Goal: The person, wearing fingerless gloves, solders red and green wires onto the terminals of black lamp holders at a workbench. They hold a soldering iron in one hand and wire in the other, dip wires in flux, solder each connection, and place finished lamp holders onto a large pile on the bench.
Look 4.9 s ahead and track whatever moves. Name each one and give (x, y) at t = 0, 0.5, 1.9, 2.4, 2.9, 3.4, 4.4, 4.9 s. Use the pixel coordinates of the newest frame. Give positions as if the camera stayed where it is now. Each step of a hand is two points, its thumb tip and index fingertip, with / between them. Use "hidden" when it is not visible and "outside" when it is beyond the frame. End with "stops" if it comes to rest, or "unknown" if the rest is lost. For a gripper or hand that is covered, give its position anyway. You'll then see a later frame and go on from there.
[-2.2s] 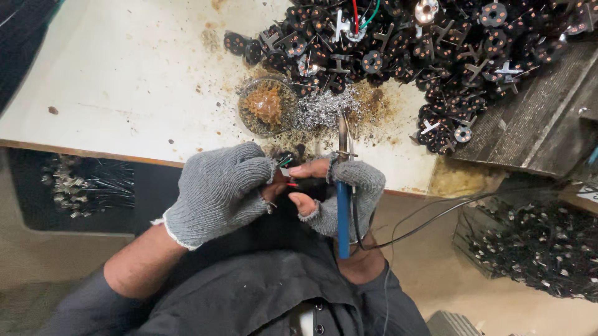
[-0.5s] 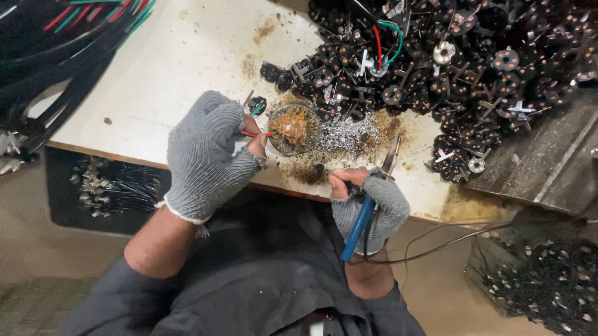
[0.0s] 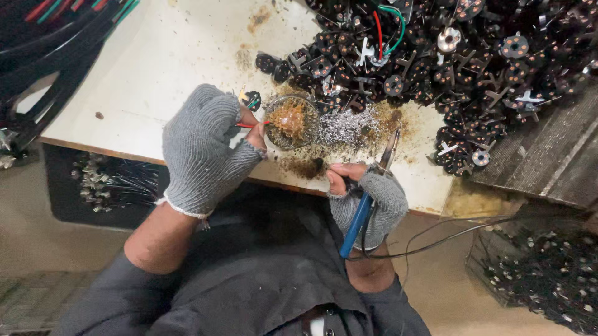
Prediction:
blue-handled soldering iron: (368, 194) (367, 193) (352, 204) (339, 194) (331, 192) (332, 192) (335, 232) (333, 231)
black cable with red and green wires: (243, 119) (244, 122) (297, 202) (283, 177) (290, 176) stops
round black lamp holder: (251, 100) (249, 104) (306, 188) (297, 172) stops
left hand: (260, 127)/(245, 127) (258, 131)/(246, 128) (295, 223)/(289, 211) (285, 190)/(277, 177) (286, 191)/(281, 179) (288, 183)/(277, 180) (297, 181)/(279, 178) (296, 184)/(278, 180)
right hand: (329, 172)/(358, 175) (327, 175)/(359, 174) (309, 196)/(320, 185) (301, 181)/(310, 171) (298, 186)/(309, 182) (297, 187)/(309, 178) (314, 222)/(317, 208) (315, 219)/(317, 206)

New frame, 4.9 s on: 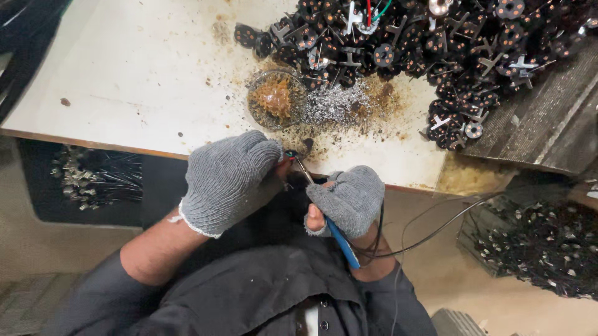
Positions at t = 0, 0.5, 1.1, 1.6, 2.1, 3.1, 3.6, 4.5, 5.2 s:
blue-handled soldering iron: (327, 215) (337, 216) (329, 217) (341, 216) (347, 208) (363, 193) (353, 183) (332, 177) (330, 175)
black cable with red and green wires: (282, 160) (284, 159) (283, 161) (286, 158) (286, 157) (287, 156) (286, 157) (279, 155) (256, 159)
left hand: (287, 170)/(268, 166) (289, 166)/(268, 166) (287, 170)/(271, 166) (286, 163)/(269, 168) (287, 165)/(270, 166) (289, 164)/(270, 167) (289, 167)/(270, 168) (280, 166)/(267, 165) (255, 186)/(252, 152)
right hand: (309, 204)/(310, 191) (315, 208)/(317, 191) (304, 209)/(308, 195) (320, 203)/(323, 189) (322, 195)/(329, 181) (341, 200)/(354, 158) (312, 171)/(338, 158) (295, 164)/(297, 151) (299, 166)/(298, 153)

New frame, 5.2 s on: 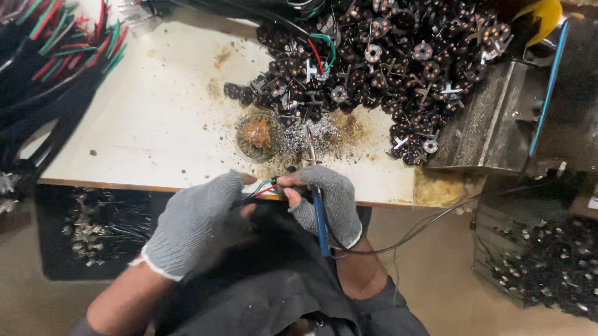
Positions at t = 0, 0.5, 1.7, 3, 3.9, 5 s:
blue-handled soldering iron: (318, 198) (344, 179) (392, 165) (335, 207) (327, 190) (319, 230)
black cable with red and green wires: (252, 193) (228, 95) (191, 51) (191, 51) (191, 51) hidden
round black lamp holder: (279, 184) hidden (276, 42) hidden hidden hidden
round black lamp holder: hidden hidden (372, 153) (290, 197) (279, 179) (268, 186)
left hand: (251, 213)/(246, 184) (231, 104)/(242, 80) (290, 275)/(289, 252) (284, 213)/(284, 194) (281, 190)/(257, 191) (269, 192)/(263, 184)
right hand: (290, 193)/(287, 181) (308, 173)/(339, 157) (352, 146)/(396, 135) (296, 202)/(332, 187) (300, 178)/(319, 167) (295, 225)/(295, 223)

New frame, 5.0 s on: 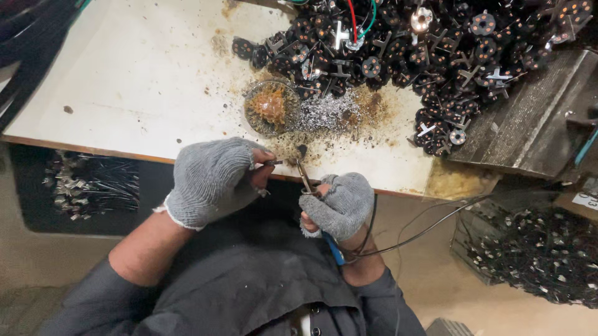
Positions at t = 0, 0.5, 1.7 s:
blue-handled soldering iron: (320, 213) (315, 211) (308, 207)

